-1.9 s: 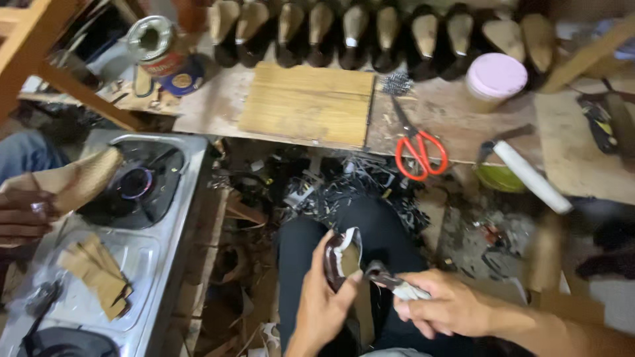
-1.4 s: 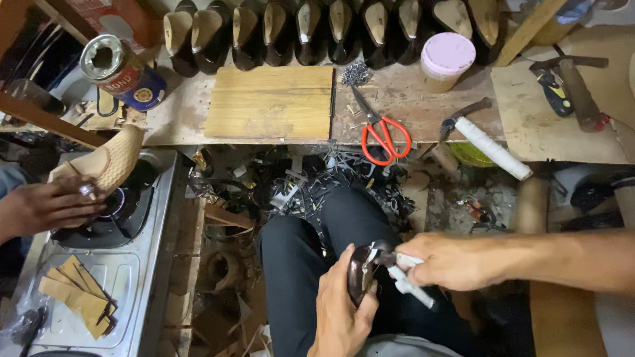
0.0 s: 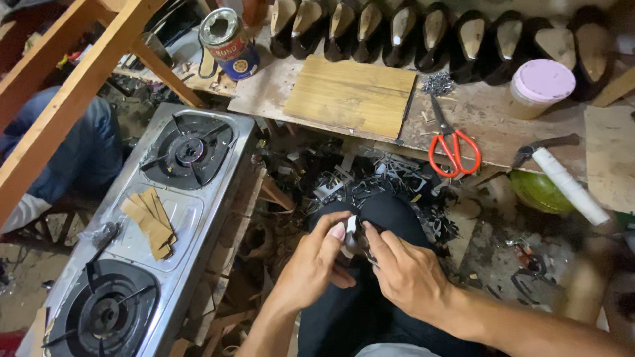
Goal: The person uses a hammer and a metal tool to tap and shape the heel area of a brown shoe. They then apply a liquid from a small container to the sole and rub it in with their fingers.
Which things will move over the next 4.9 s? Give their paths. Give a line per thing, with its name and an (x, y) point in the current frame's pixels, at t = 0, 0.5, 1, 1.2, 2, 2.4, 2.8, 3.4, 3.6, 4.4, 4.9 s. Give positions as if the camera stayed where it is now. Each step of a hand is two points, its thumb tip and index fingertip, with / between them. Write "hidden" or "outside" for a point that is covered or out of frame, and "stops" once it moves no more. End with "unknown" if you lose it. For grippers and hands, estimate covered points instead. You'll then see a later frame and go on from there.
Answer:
brown shoe on a wooden last: (351, 243) (374, 259) (365, 261) (367, 261) (366, 262) (365, 260) (375, 267) (358, 232) (360, 239) (360, 249) (364, 261)
metal pincers with white-wrapped handles: (370, 256) (405, 261) (383, 267) (385, 278) (390, 269) (383, 279) (403, 280) (379, 243) (384, 252) (374, 269) (376, 286)
left hand: (339, 229)/(351, 219) (376, 259)/(366, 229) (352, 246)/(360, 228) (353, 251)/(359, 236) (358, 260)/(361, 232) (351, 255)/(354, 239) (372, 275)/(362, 242) (347, 224)/(351, 208) (345, 229)/(356, 217) (340, 251)/(343, 240) (344, 263)/(345, 250)
right hand: (378, 266)/(368, 224) (429, 283)/(397, 249) (389, 272)/(378, 234) (390, 292)/(378, 246) (401, 278)/(386, 242) (387, 290)/(376, 246) (425, 299)/(391, 250) (386, 252)/(370, 214) (392, 254)/(373, 219) (378, 277)/(369, 234) (378, 292)/(370, 250)

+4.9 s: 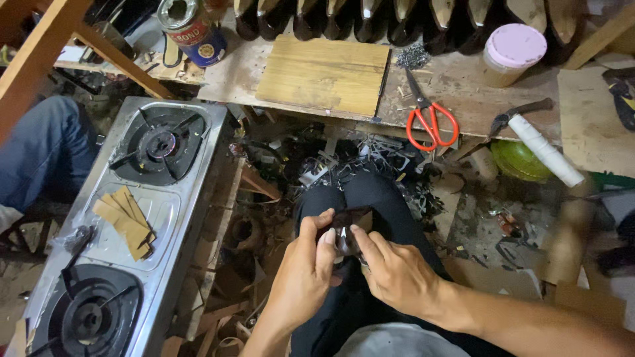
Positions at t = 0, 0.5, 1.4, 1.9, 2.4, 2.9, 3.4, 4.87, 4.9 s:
brown shoe on a wooden last: (347, 236) (350, 243) (347, 249) (344, 250) (344, 251) (338, 242) (331, 234) (361, 244) (361, 245)
metal pincers with white-wrapped handles: (361, 260) (361, 270) (365, 290) (363, 294) (367, 294) (359, 289) (346, 264) (382, 297) (382, 297)
hammer with white-wrapped handle: (540, 145) (540, 145) (540, 145) (540, 145) (540, 145) (540, 145) (540, 145) (407, 232) (406, 234)
left hand: (327, 240)/(328, 228) (332, 255)/(332, 241) (340, 265)/(333, 250) (335, 270)/(327, 259) (335, 279)/(326, 253) (327, 265)/(319, 253) (302, 234)/(309, 231) (359, 186)/(361, 184) (359, 186)/(361, 184)
right hand: (364, 266)/(353, 225) (365, 280)/(356, 238) (369, 299)/(362, 263) (362, 307)/(359, 289) (362, 307)/(367, 304) (355, 299)/(363, 296) (335, 270)/(340, 275) (408, 239)/(409, 231) (398, 245)/(398, 239)

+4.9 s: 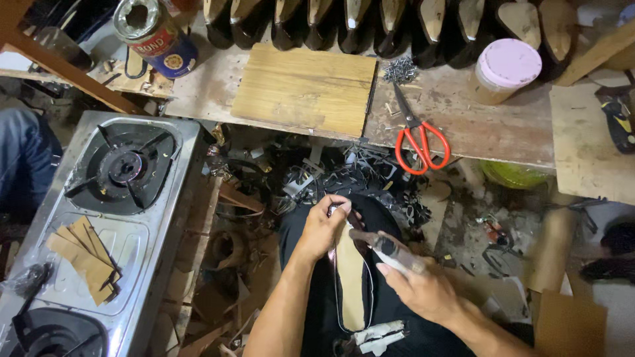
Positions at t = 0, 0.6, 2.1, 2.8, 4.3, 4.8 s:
brown shoe on a wooden last: (350, 270) (351, 271) (353, 271) (336, 293) (322, 250) (368, 240)
metal pincers with white-wrapped handles: (373, 338) (373, 338) (373, 338) (373, 338) (412, 330) (417, 333)
hammer with white-wrapped handle: (397, 258) (408, 246) (385, 226) (398, 270) (523, 168) (523, 168)
left hand: (347, 207)/(349, 204) (320, 188)/(349, 202) (320, 189)/(348, 203) (292, 240)/(335, 250) (256, 195)/(289, 190) (303, 169)/(345, 158)
right hand: (389, 273)/(389, 265) (401, 258)/(400, 259) (379, 235)/(381, 217) (395, 277)/(385, 264) (425, 332)/(414, 314) (393, 302)/(416, 255)

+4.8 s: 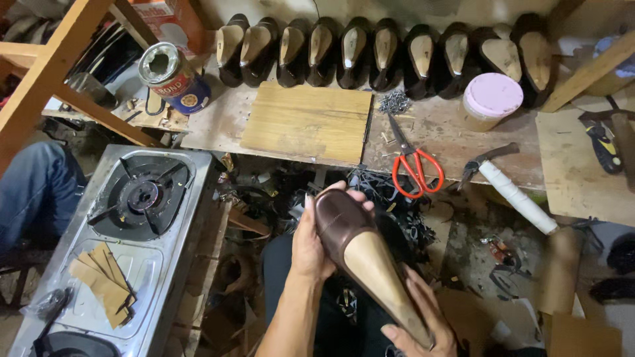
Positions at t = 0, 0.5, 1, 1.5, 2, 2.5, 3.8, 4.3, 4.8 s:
brown shoe on a wooden last: (367, 263) (354, 274) (370, 282) (376, 306) (386, 314) (389, 312) (388, 312) (370, 304) (344, 309)
metal pincers with white-wrapped handles: (419, 355) outside outside outside outside outside outside outside (416, 350)
left hand: (305, 197)/(344, 186) (306, 207)/(337, 202) (366, 300)/(353, 222) (376, 305)/(360, 242) (396, 306)/(372, 247) (399, 298)/(373, 240) (387, 299)/(375, 250) (371, 275)/(355, 237) (336, 262)/(328, 236)
right hand: (395, 323)/(415, 276) outside/(405, 327) (366, 283)/(370, 222) (378, 294)/(372, 248) (398, 282)/(391, 266) (410, 276)/(397, 257) (390, 296)/(382, 267) (383, 278)/(376, 255) outside/(410, 331)

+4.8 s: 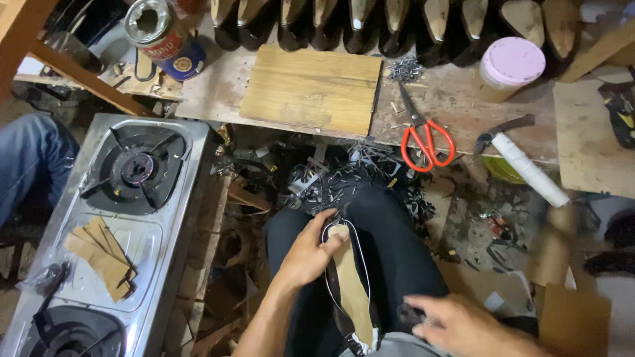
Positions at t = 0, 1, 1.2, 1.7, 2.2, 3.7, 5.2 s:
brown shoe on a wooden last: (349, 283) (367, 297) (366, 297) (352, 288) (346, 286) (352, 284) (357, 286)
metal pincers with white-wrapped handles: (421, 321) (382, 244) (381, 239) (376, 246) (410, 99) (376, 260) (395, 300)
left hand: (342, 236)/(332, 210) (368, 257)/(349, 213) (367, 257)/(348, 214) (348, 254)/(338, 217) (328, 239)/(334, 223) (350, 257)/(334, 219) (354, 278)/(349, 246)
right hand: (421, 333)/(412, 303) (419, 261)/(395, 225) (414, 256)/(391, 220) (388, 259)/(371, 232) (410, 104)/(414, 106) (370, 266)/(370, 274) (401, 305)/(377, 294)

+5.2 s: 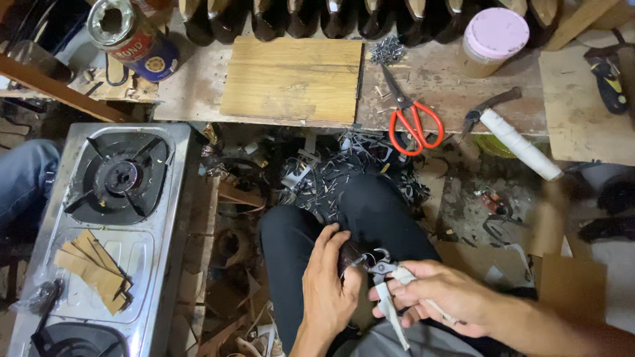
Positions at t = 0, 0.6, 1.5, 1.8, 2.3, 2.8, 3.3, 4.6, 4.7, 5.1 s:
brown shoe on a wooden last: (354, 273) (357, 272) (366, 279) (361, 278) (355, 283) (353, 284) (383, 320) (364, 290) (366, 289) (369, 256)
metal pincers with white-wrapped handles: (392, 284) (389, 285) (402, 274) (391, 272) (400, 294) (398, 291) (449, 325) (418, 291) (419, 292) (431, 248)
left hand: (351, 265)/(343, 234) (352, 263)/(339, 233) (358, 226)/(359, 240) (342, 225)/(355, 241) (331, 239)/(347, 249) (331, 241)/(345, 254) (371, 338)/(359, 273) (356, 290)/(353, 262) (357, 286)/(354, 260) (353, 306)/(350, 251)
right hand: (399, 287)/(375, 279) (383, 281)/(374, 285) (419, 289)/(404, 276) (401, 283)/(379, 261) (406, 308)/(388, 303) (385, 300)/(392, 304) (444, 332)/(433, 313) (407, 299)/(406, 291) (411, 298)/(409, 290) (425, 254)/(418, 253)

